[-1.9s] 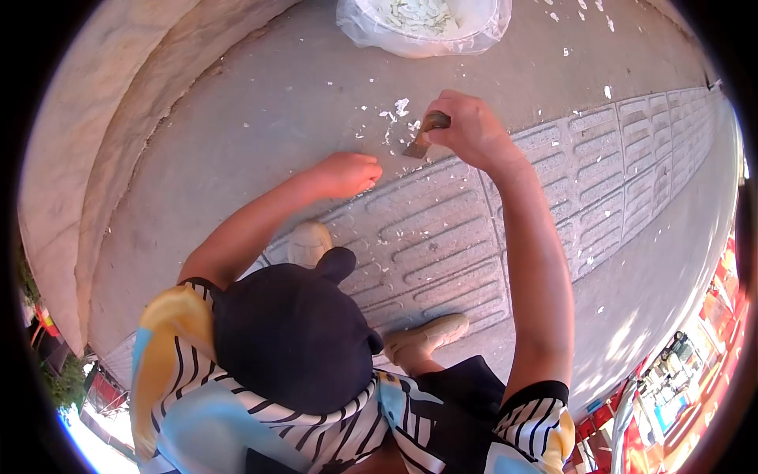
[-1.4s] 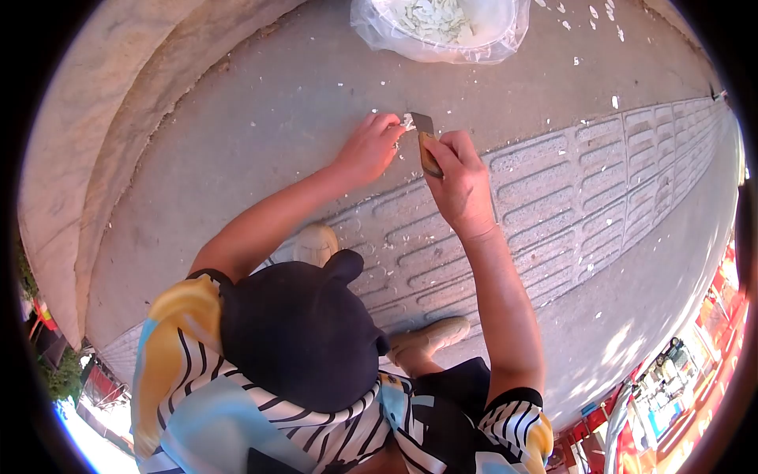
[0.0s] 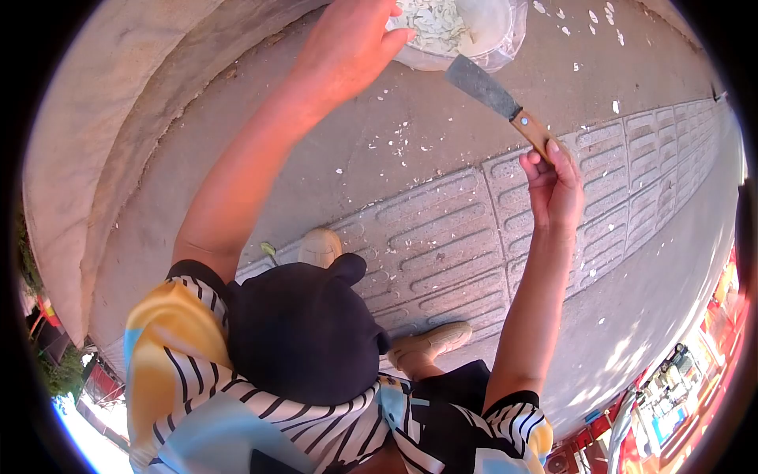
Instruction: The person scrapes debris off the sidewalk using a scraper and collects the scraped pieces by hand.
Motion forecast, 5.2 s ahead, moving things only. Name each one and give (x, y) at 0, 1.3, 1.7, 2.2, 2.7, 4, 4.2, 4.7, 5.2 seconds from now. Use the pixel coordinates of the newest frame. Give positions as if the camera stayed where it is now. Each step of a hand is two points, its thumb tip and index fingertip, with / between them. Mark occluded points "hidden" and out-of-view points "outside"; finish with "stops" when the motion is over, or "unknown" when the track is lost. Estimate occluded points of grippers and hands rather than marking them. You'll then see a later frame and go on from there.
metal scraper with wooden handle: (509, 109) (428, 152) (493, 64) (428, 169) (488, 87) (629, 231) (602, 238) (579, 269) (541, 341)
left hand: (407, 33)/outside (383, 133)/(386, 125) (380, 36)/(381, 15) (368, 151)/(372, 140) (379, 61)/(383, 36) outside (429, 46)/(461, 16) (612, 196)/(621, 194) (557, 289)/(560, 286)
right hand: (552, 146)/(544, 140) (457, 168)/(455, 167) (534, 117)/(525, 111) (459, 181)/(456, 178) (532, 129)/(519, 126) (642, 247)/(641, 250) (613, 257)/(611, 256) (581, 282)/(578, 283) (539, 351)/(535, 349)

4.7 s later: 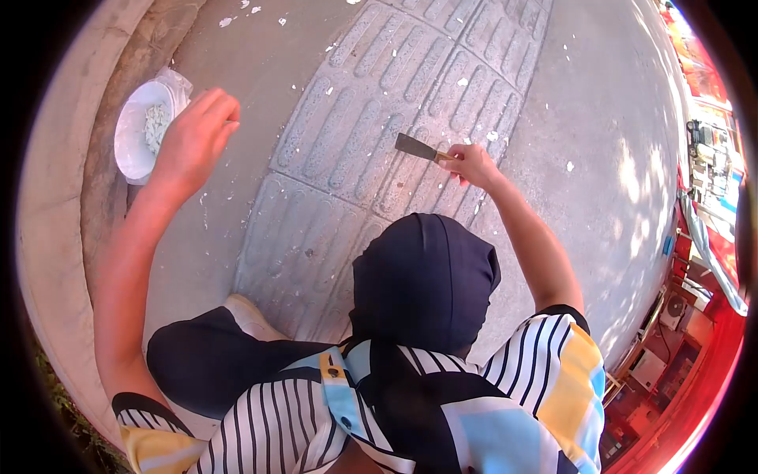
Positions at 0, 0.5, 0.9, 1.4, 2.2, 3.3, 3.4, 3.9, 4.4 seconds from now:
metal scraper with wooden handle: (431, 154) (498, 242) (489, 241) (492, 237) (488, 235) (501, 223) (504, 199) (508, 156) (506, 163)
left hand: (230, 126)/(229, 116) (447, 188)/(447, 183) (450, 186)/(450, 183) (466, 191)/(469, 188) (482, 213)/(488, 203) (484, 180)/(484, 177) (474, 168)/(477, 167) (466, 147)/(467, 136) (472, 146)/(472, 137)
right hand: (443, 164)/(449, 165) (503, 254)/(499, 254) (492, 256)/(490, 256) (495, 251)/(494, 251) (492, 250)/(491, 249) (507, 233)/(501, 234) (509, 210)/(502, 211) (511, 172)/(507, 171) (510, 179)/(505, 179)

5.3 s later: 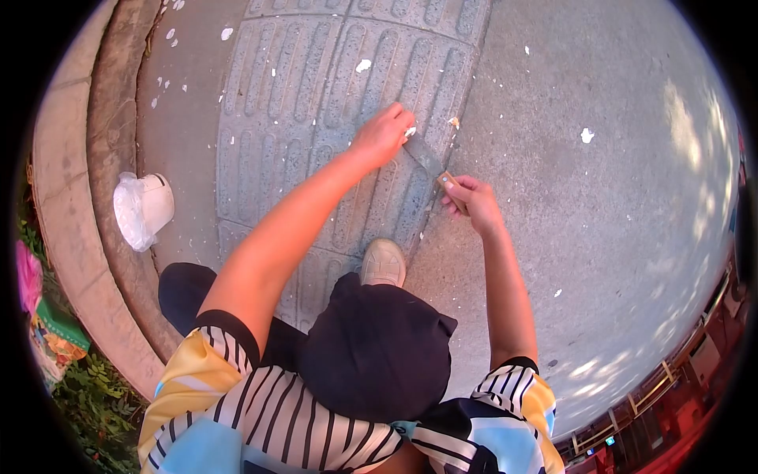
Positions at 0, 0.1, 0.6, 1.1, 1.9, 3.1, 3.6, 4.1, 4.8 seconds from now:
metal scraper with wooden handle: (436, 169) (436, 167) (437, 160) (429, 156) (443, 154) (397, 92) (351, 126) (330, 128) (298, 125)
clump of white paint flakes: (410, 132) (409, 134) (408, 132) (396, 123) (402, 111) hidden hidden hidden hidden
white paint flake: (362, 65) (362, 65) (362, 65) (362, 65) (362, 65) (362, 59) (206, 113) hidden hidden
left hand: (403, 139)/(409, 125) (402, 140)/(408, 126) (400, 138)/(405, 127) (367, 107)/(378, 110) (405, 113)/(395, 108) (362, 64)/(358, 63) (203, 101)/(207, 99) (230, 98)/(237, 95) (216, 140)/(219, 134)
right hand: (449, 183)/(445, 186) (450, 181)/(448, 185) (451, 171)/(449, 175) (442, 174)/(440, 172) (455, 177)/(451, 170) (413, 112)/(409, 110) (372, 138)/(370, 135) (346, 139)/(350, 137) (311, 131)/(313, 128)

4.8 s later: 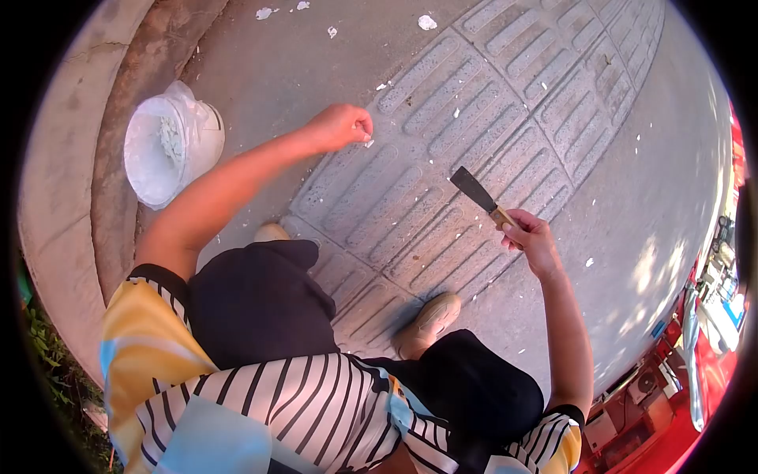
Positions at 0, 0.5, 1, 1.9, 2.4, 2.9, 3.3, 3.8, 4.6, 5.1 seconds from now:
metal scraper with wooden handle: (488, 205) (417, 181) (386, 158) (386, 129) (377, 135) (387, 148) (375, 137) (372, 118) (224, 121) (262, 112)
left hand: (366, 137)/(367, 129) (369, 141)/(367, 135) (328, 124)/(324, 119) (326, 80)/(321, 78) (341, 98)/(341, 89) (341, 91)/(337, 89) (289, 84)/(287, 78) (338, 90)/(339, 81) (113, 126)/(133, 110) (138, 156)/(117, 137)
right hand: (507, 226)/(500, 217) (433, 199)/(426, 193) (404, 176)/(397, 172) (389, 156)/(394, 148) (390, 154)/(387, 149) (400, 167)/(398, 160) (390, 154)/(385, 150) (388, 130)/(383, 131) (253, 139)/(251, 122) (288, 137)/(286, 116)

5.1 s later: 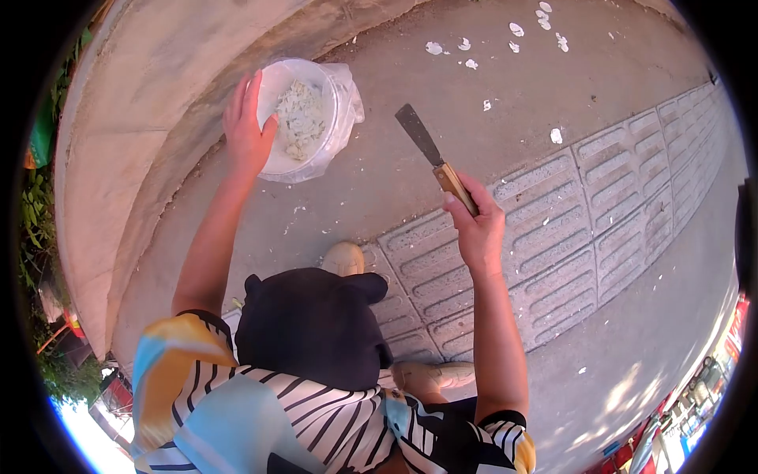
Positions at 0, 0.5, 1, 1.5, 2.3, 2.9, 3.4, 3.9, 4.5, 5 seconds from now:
metal scraper with wooden handle: (436, 160) (554, 232) (541, 260) (548, 297) (528, 311) (521, 302) (520, 288) stops
white bucket lined with a plastic bag: (302, 120) (343, 87) (394, 101) stops
left hand: (267, 111)/(258, 76) (309, 103)/(288, 85) (521, 203)/(533, 197) (547, 217)/(549, 215) (526, 250)/(526, 247) (499, 258)/(511, 251) (499, 257)/(516, 251) (498, 256)/(517, 251) (494, 258)/(515, 254) (491, 256)/(516, 252)
right hand: (450, 197)/(455, 177) (551, 254)/(548, 243) (537, 281)/(538, 272) (543, 316)/(545, 307) (535, 330)/(532, 322) (529, 319)/(524, 312) (529, 306)/(524, 299) stops

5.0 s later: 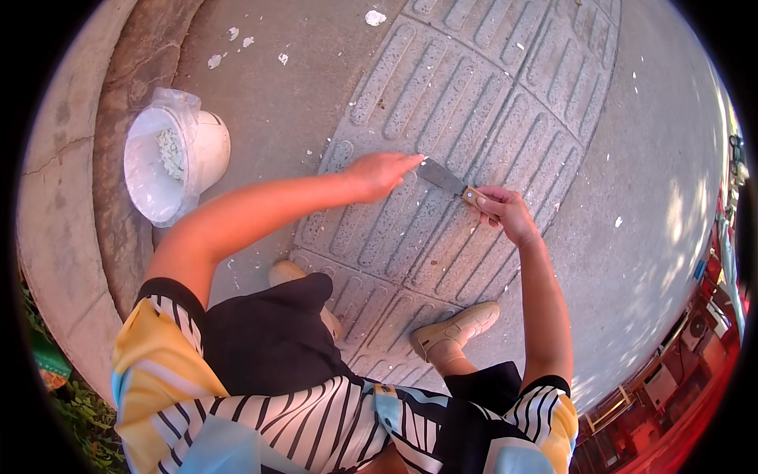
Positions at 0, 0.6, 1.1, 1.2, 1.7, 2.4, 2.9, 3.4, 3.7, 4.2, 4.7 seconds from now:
metal scraper with wooden handle: (459, 188) (459, 189) (450, 187) (445, 187) (468, 192) (551, 278) (528, 280) (519, 291) (495, 270) (514, 263) (523, 308)
left hand: (398, 181)/(422, 157) (408, 181)/(427, 162) (407, 143)/(415, 151) (413, 153)/(419, 158) (410, 167)/(417, 159) (419, 131)/(425, 130) (404, 162)/(410, 156) (404, 158)/(402, 155) (438, 191)/(439, 193) (474, 226)/(477, 219) (503, 228)/(504, 224)
right hand: (480, 200)/(473, 195) (480, 200)/(472, 196) (473, 200)/(465, 192) (469, 203)/(462, 193) (490, 205)/(483, 199) (570, 292)/(563, 286) (547, 296)/(541, 288) (534, 306)/(528, 299) (510, 282)/(504, 275) (524, 278)/(518, 271) (526, 326)/(526, 318)

